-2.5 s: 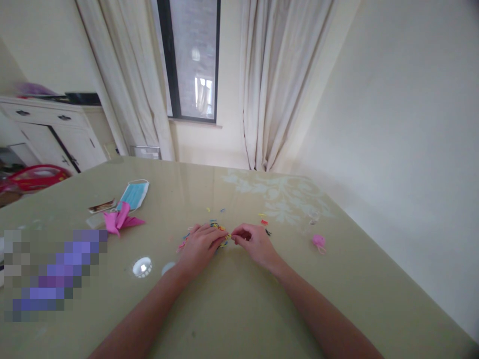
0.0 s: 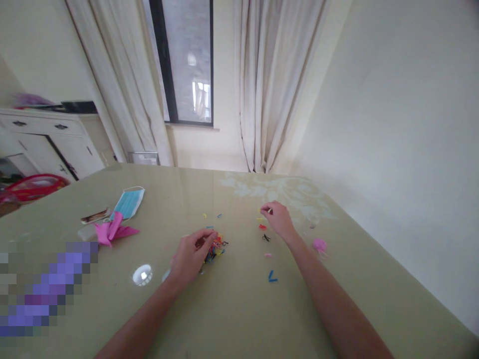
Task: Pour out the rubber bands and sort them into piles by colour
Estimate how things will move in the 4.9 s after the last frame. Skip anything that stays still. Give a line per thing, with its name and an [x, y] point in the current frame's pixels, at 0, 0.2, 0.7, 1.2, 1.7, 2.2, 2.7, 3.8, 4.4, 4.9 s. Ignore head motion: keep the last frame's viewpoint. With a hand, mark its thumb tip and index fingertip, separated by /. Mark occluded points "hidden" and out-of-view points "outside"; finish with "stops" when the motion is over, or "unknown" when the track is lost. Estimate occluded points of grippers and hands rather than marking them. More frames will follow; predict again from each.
blue rubber band: hidden hidden hidden [222, 244] [223, 240] [224, 243] [248, 254] hidden hidden hidden
left hand: [218, 233]/[218, 236] [216, 235]/[216, 236] [214, 235]/[215, 236] [215, 236]/[216, 237] [221, 241]/[222, 238] [222, 241]/[222, 243] [222, 252]/[224, 249] [220, 248]/[223, 250] [229, 252]/[233, 247] [228, 252]/[231, 247]
right hand: [262, 210]/[260, 212] [264, 215]/[261, 217] [227, 251]/[222, 249] [226, 246]/[223, 247] [222, 237]/[224, 238] [226, 240]/[226, 240] [251, 251]/[250, 257] [232, 259]/[231, 251] [230, 251]/[229, 253] [232, 247]/[233, 250]

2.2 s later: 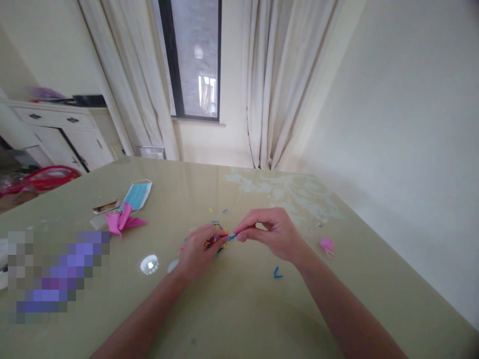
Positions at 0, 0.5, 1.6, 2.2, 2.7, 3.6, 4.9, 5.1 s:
blue rubber band: [232, 237] [255, 250] hidden hidden hidden hidden hidden hidden
pink rubber band: hidden hidden hidden [236, 246] [236, 245] [237, 245] [255, 250] [267, 246]
left hand: [228, 236]/[227, 238] [228, 247]/[229, 244] [225, 243]/[228, 245] [235, 247]/[239, 242] [233, 246]/[237, 242] [234, 244]/[237, 241] [228, 249]/[229, 249] [227, 248]/[228, 250]
right hand: [235, 235]/[234, 235] [258, 247]/[257, 253] [237, 254]/[236, 246] [236, 246]/[235, 248] [238, 242]/[238, 245] [241, 244]/[239, 246] [264, 254]/[258, 253] [272, 244]/[266, 244]

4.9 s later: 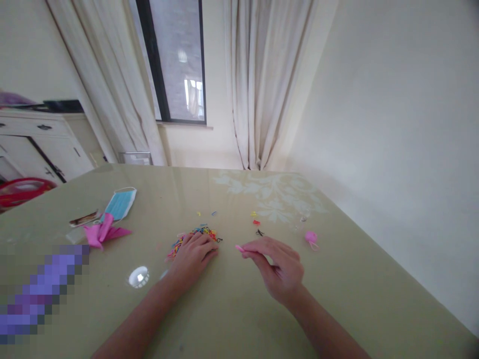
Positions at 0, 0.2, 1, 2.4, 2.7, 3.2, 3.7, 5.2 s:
pink rubber band: [239, 248] [251, 244] [262, 248] hidden hidden hidden hidden hidden
yellow rubber band: hidden hidden hidden [253, 257] [256, 218] [254, 214] hidden hidden
left hand: [217, 251]/[219, 251] [216, 250]/[217, 252] [216, 238]/[218, 236] [219, 251]/[220, 252] [217, 249]/[219, 253] [216, 248]/[217, 252] [210, 242]/[213, 243] [212, 236]/[213, 236]
right hand: [248, 252]/[241, 251] [257, 242]/[250, 242] [262, 244]/[259, 246] [256, 260]/[251, 260] [259, 219]/[255, 223] [259, 213]/[258, 219] [223, 235]/[223, 237] [217, 235]/[215, 236]

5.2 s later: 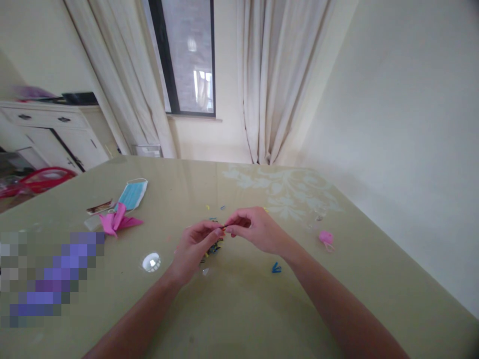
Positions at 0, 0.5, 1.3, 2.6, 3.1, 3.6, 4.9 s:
black rubber band: [223, 228] [222, 230] [223, 229] [221, 239] [220, 236] [221, 231] [269, 225]
left hand: [222, 231]/[222, 230] [221, 231]/[221, 232] [223, 230]/[223, 231] [218, 239]/[220, 242] [214, 233]/[216, 242] [220, 232]/[220, 232] [223, 228]/[223, 229]
right hand: [226, 231]/[225, 231] [224, 233]/[224, 233] [224, 231]/[222, 232] [224, 242]/[224, 243] [221, 236]/[221, 240] [222, 231]/[225, 236] [274, 227]/[272, 228]

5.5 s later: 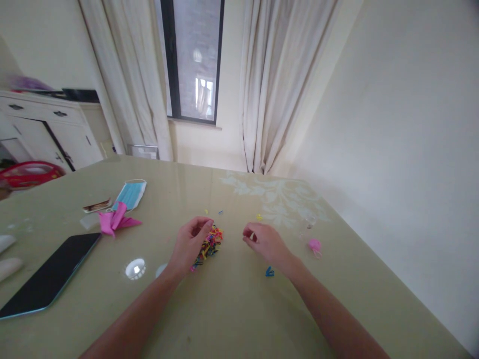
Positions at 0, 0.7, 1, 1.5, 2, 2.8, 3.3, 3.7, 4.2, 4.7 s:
yellow rubber band: hidden [225, 239] [229, 240] [253, 238] [265, 215] hidden hidden hidden hidden hidden
black rubber band: hidden hidden hidden hidden hidden [225, 235] [234, 240] [267, 249] [280, 224] [264, 236]
left hand: [215, 221]/[214, 224] [226, 235]/[225, 234] [228, 240]/[228, 243] [217, 243]/[223, 244] [219, 242]/[222, 244] [220, 233]/[224, 231] [228, 241]/[227, 233] [222, 239]/[224, 241] [221, 245]/[223, 242] [217, 243]/[221, 245]
right hand: [246, 239]/[245, 239] [227, 242]/[227, 244] [230, 241]/[230, 244] [257, 245]/[254, 245] [269, 215]/[267, 215] [247, 223]/[245, 222] [237, 242]/[235, 244] [272, 247]/[271, 247] [281, 227]/[281, 229] [268, 234]/[265, 236]

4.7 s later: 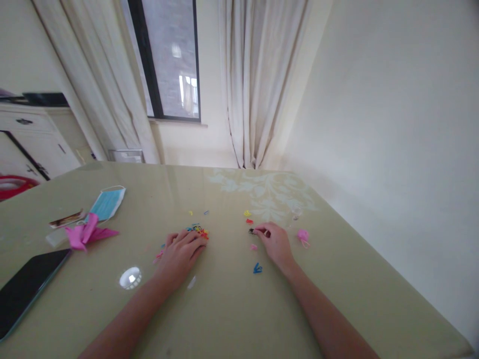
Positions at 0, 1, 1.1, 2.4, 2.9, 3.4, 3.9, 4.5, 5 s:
black rubber band: hidden [212, 236] [223, 245] [243, 246] [259, 219] [251, 229] hidden hidden hidden
red rubber band: hidden hidden hidden hidden hidden hidden [249, 222] [250, 220] [226, 249]
left hand: [203, 245]/[208, 245] [214, 235]/[213, 233] [222, 241]/[223, 241] [212, 238]/[213, 239] [208, 248]/[209, 243] [204, 245]/[208, 247] [203, 242]/[207, 245] [203, 237]/[205, 237] [224, 250]/[227, 250]
right hand: [255, 229]/[253, 232] [232, 239]/[230, 237] [225, 247]/[226, 239] [249, 248]/[244, 252] [264, 220]/[261, 225] [254, 229]/[253, 230] [254, 225]/[252, 228] [253, 224]/[250, 226] [227, 247]/[225, 252]

